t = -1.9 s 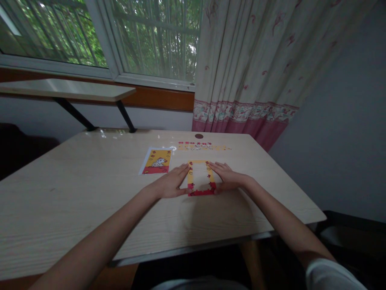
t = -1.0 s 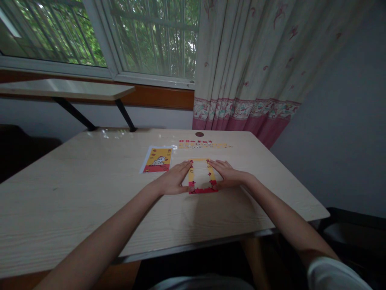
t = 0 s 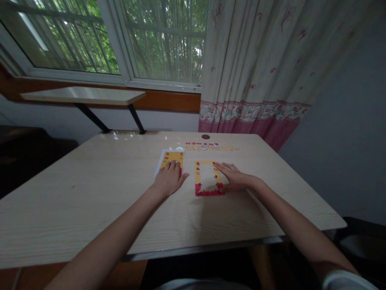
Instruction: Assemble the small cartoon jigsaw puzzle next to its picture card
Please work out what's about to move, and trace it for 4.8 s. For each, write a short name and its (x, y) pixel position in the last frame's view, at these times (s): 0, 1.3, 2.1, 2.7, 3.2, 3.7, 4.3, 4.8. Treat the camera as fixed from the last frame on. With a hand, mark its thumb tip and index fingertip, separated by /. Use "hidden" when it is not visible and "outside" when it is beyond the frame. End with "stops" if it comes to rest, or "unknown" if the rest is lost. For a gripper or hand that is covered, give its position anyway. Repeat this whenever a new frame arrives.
cartoon picture card: (171, 163) (174, 170) stops
small yellow jigsaw piece: hidden hidden hidden hidden (188, 145) (200, 153) (201, 163) (200, 164)
left hand: (188, 172)/(180, 164) (167, 167)/(168, 160) (169, 165)/(170, 160) (169, 165)/(170, 160) (171, 164)/(172, 160) (178, 167)/(179, 163) (195, 170)/(198, 166) (195, 170)/(198, 166)

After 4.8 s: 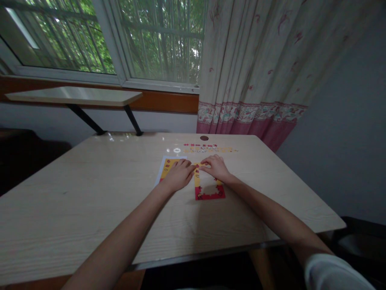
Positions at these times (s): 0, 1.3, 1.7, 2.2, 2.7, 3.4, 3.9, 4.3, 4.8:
left hand: (194, 172)/(197, 168) (195, 172)/(197, 168) (194, 172)/(197, 166) (200, 173)/(200, 169) (199, 174)/(199, 167) (192, 171)/(183, 167) (192, 173)/(182, 165) (191, 172)/(182, 165) (193, 173)/(185, 164)
right hand: (199, 168)/(201, 165) (200, 168)/(201, 167) (208, 165)/(206, 164) (213, 165)/(211, 165) (214, 165)/(212, 165) (214, 166)/(212, 165) (217, 164)/(212, 165) (218, 163)/(212, 164) (217, 161)/(212, 162)

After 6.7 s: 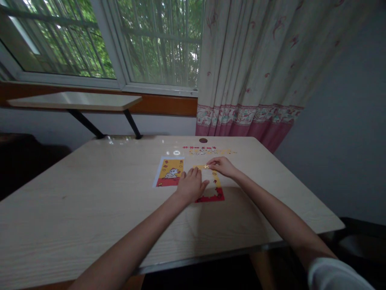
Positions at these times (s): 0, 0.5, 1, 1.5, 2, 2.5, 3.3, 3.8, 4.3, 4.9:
small yellow jigsaw piece: hidden hidden hidden hidden hidden hidden hidden (196, 151) (209, 172) (209, 173)
left hand: (207, 180)/(201, 172) (207, 180)/(202, 172) (208, 180)/(202, 172) (207, 180)/(202, 171) (209, 179)/(205, 171) (209, 178)/(205, 172) (204, 180)/(198, 170) (204, 179)/(199, 169) (204, 173)/(206, 175) (205, 172)/(207, 175)
right hand: (208, 167)/(206, 166) (206, 168)/(205, 168) (204, 170)/(203, 170) (214, 166)/(211, 166) (214, 169)/(212, 167) (214, 169)/(212, 167) (198, 149)/(198, 150) (198, 151)/(196, 150) (208, 170)/(210, 169) (212, 177)/(210, 172)

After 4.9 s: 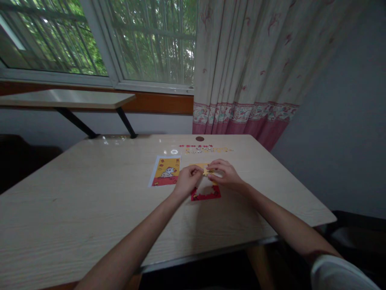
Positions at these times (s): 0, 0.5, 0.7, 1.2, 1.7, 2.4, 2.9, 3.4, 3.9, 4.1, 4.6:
small yellow jigsaw piece: (205, 172) (210, 164) (207, 165) (207, 165) (206, 166) (205, 167) (205, 167) hidden hidden hidden hidden
left hand: (202, 170)/(204, 173) (192, 172)/(193, 171) (192, 174)/(193, 172) (193, 175)/(194, 171) (193, 175)/(194, 172) (194, 175)/(194, 172) (193, 175)/(193, 172) (192, 174)/(193, 172) (189, 174)/(192, 174) stops
right hand: (208, 175)/(206, 170) (211, 166)/(210, 164) (209, 166)/(208, 164) (208, 168)/(207, 165) (207, 167)/(206, 166) (206, 167)/(207, 168) (211, 167)/(208, 166) (207, 170)/(206, 170) (210, 169)/(207, 167) stops

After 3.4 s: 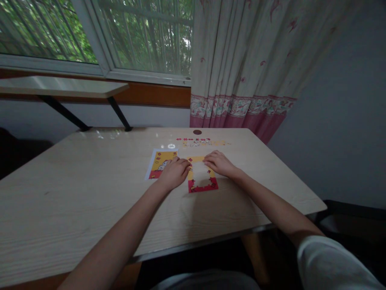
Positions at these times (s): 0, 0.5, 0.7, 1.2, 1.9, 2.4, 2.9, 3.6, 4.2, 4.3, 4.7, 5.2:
small yellow jigsaw piece: hidden hidden hidden hidden hidden (204, 144) (206, 159) (198, 162) (196, 164) (196, 162) (196, 160) (199, 160)
left hand: (189, 167)/(190, 165) (186, 167)/(189, 167) (186, 168)/(189, 167) (186, 168)/(189, 169) (186, 168)/(189, 168) (186, 168)/(189, 168) (187, 167)/(192, 166) (197, 164)/(196, 165) (191, 162)/(193, 163) (190, 160)/(191, 162) (191, 160)/(191, 162) (181, 162)/(184, 161)
right hand: (205, 163)/(203, 163) (207, 163)/(204, 160) (209, 163)/(206, 160) (209, 164)/(207, 161) (210, 150)/(209, 151) (205, 145)/(205, 145) (206, 158)/(205, 158) (198, 162)/(198, 162) (199, 163)/(199, 164) (199, 163)/(199, 163) stops

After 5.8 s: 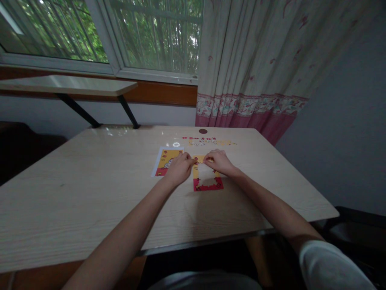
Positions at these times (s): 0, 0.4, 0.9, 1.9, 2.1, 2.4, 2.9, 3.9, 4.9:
small yellow jigsaw piece: hidden hidden hidden hidden hidden hidden (221, 146) (222, 155) (201, 159)
left hand: (191, 164)/(197, 162) (191, 165)/(197, 163) (193, 165)/(196, 163) (189, 165)/(194, 162) (190, 166)/(196, 163) (191, 166)/(195, 163) (191, 166)/(195, 163) (197, 169)/(202, 170) (198, 162)/(200, 164)
right hand: (205, 161)/(204, 162) (205, 162)/(204, 162) (205, 161)/(204, 162) (216, 162)/(213, 158) (214, 165)/(212, 159) (214, 165)/(212, 160) (221, 152)/(220, 146) (222, 156)/(222, 155) (204, 162)/(202, 158)

